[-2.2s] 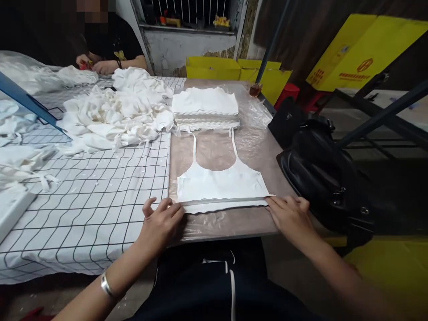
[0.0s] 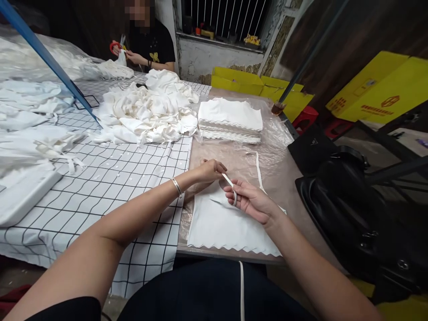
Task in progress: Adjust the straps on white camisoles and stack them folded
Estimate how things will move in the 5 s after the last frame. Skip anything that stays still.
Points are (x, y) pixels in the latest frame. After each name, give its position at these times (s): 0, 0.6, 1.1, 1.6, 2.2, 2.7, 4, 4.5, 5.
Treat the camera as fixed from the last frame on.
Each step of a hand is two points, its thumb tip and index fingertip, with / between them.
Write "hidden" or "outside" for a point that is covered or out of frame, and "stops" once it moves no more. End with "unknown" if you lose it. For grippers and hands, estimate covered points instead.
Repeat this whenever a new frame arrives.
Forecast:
white camisole: (231, 223) (232, 221) (238, 222) (236, 225) (237, 226) (237, 227) (241, 225) stops
left hand: (223, 176)/(225, 180) (216, 185)/(229, 175) (231, 169)/(235, 166) (224, 206)/(220, 205) (228, 205)/(221, 208) (227, 205)/(220, 207) (227, 252)/(234, 228) (225, 256)/(234, 231) (223, 259)/(233, 233)
right hand: (230, 186)/(231, 182) (241, 227)/(238, 223) (240, 189)/(240, 186) (230, 192)/(232, 192) (228, 201)/(229, 201) (229, 198)/(231, 200) (218, 165)/(221, 159) (211, 172)/(213, 165) (207, 160)/(208, 163)

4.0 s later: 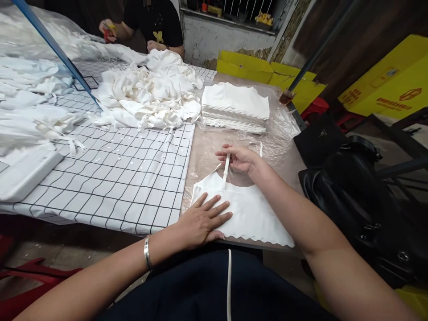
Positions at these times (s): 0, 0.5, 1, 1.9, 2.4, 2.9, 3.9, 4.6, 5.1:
white camisole: (241, 212) (241, 211) (241, 213) (232, 215) (232, 214) (242, 216) (234, 214) stops
left hand: (225, 237)/(234, 215) (223, 241)/(233, 218) (221, 243)/(232, 220) (248, 161)/(248, 163) (263, 150)/(262, 149) (280, 171)/(297, 178) (263, 171)/(265, 168) (254, 208)/(252, 205) (256, 207)/(251, 208)
right hand: (220, 153)/(224, 147) (212, 161)/(215, 154) (209, 148)/(209, 151) (222, 222)/(227, 200) (217, 222)/(221, 200) (289, 181)/(273, 182) (296, 225)/(285, 224) (277, 197)/(281, 194) (261, 201)/(268, 195)

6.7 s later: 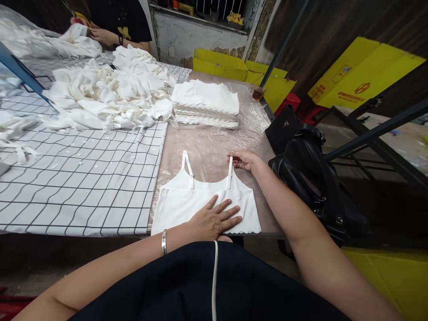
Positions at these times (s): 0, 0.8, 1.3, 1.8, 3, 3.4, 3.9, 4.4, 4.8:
white camisole: (207, 205) (204, 217) (191, 117) (205, 82) (206, 92) stops
left hand: (235, 243)/(243, 219) (166, 206)/(154, 208) (136, 95)/(135, 88) (177, 81)/(176, 78) (155, 96)/(155, 96) (204, 155)/(212, 141) (216, 174)/(217, 174) (174, 104)/(167, 108) (140, 61)/(138, 73)
right hand: (224, 151)/(228, 154) (251, 207)/(257, 212) unknown

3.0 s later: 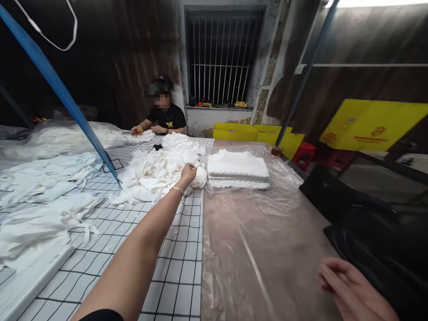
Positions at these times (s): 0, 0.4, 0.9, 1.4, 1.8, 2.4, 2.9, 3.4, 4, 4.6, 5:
white camisole: hidden hidden hidden hidden (187, 169) (239, 272) (236, 255) (230, 246) (276, 245) (278, 225) (272, 240)
left hand: (194, 167)/(194, 168) (287, 261)/(283, 236) (313, 294)/(301, 282) (208, 172)/(203, 176) (191, 151)/(187, 158) (239, 198)/(239, 198) (233, 222)/(244, 208) (218, 217)/(217, 212) (217, 234)/(216, 227) (209, 188)/(199, 193) (209, 198)/(202, 195)
right hand: (318, 261)/(317, 260) (302, 264)/(300, 272) (294, 280)/(283, 276) (283, 261)/(288, 281) (285, 258)/(288, 273) (257, 228)/(254, 221) (243, 230)/(248, 227) (247, 269)/(246, 254) (312, 191)/(320, 188) (357, 218)/(346, 210) (357, 238)/(354, 226)

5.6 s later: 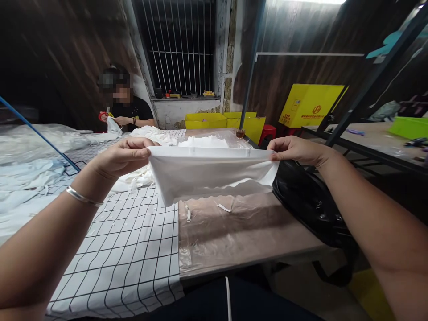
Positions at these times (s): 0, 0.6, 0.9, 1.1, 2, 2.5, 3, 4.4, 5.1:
white camisole: (214, 173) (220, 177) (219, 193) (217, 197) (209, 189) (206, 175) (220, 156) (227, 239) (227, 230)
left hand: (152, 154)/(153, 159) (174, 176)/(170, 176) (190, 190)/(185, 182) (193, 198)/(185, 188) (196, 169)/(191, 174) (182, 139)/(177, 145) unknown
right hand: (270, 159)/(272, 157) (264, 164)/(267, 165) (246, 180)/(251, 175) (244, 195)/(246, 190) (232, 187)/(237, 175) (232, 179)/(234, 179) (257, 157)/(260, 156) (199, 200)/(203, 197) (194, 156)/(194, 158)

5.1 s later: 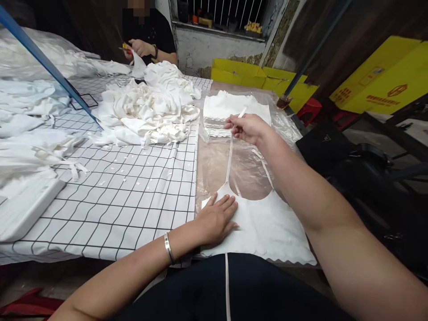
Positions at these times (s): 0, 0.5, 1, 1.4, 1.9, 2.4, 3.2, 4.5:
white camisole: (255, 227) (252, 239) (254, 232) (246, 231) (247, 231) (249, 233) (251, 230) (242, 229)
left hand: (241, 222)/(241, 207) (243, 199)/(257, 199) (236, 180)/(246, 177) (230, 202)/(225, 204) (230, 213)/(229, 205) (234, 208)/(230, 212) (242, 273)/(245, 236) (263, 159)/(260, 156)
right hand: (229, 120)/(229, 124) (257, 227)/(245, 206) (242, 241)/(234, 237) (251, 204)/(248, 202) (243, 201)/(244, 196) (236, 205)/(237, 203) (227, 163)/(227, 163) (261, 226)/(262, 226)

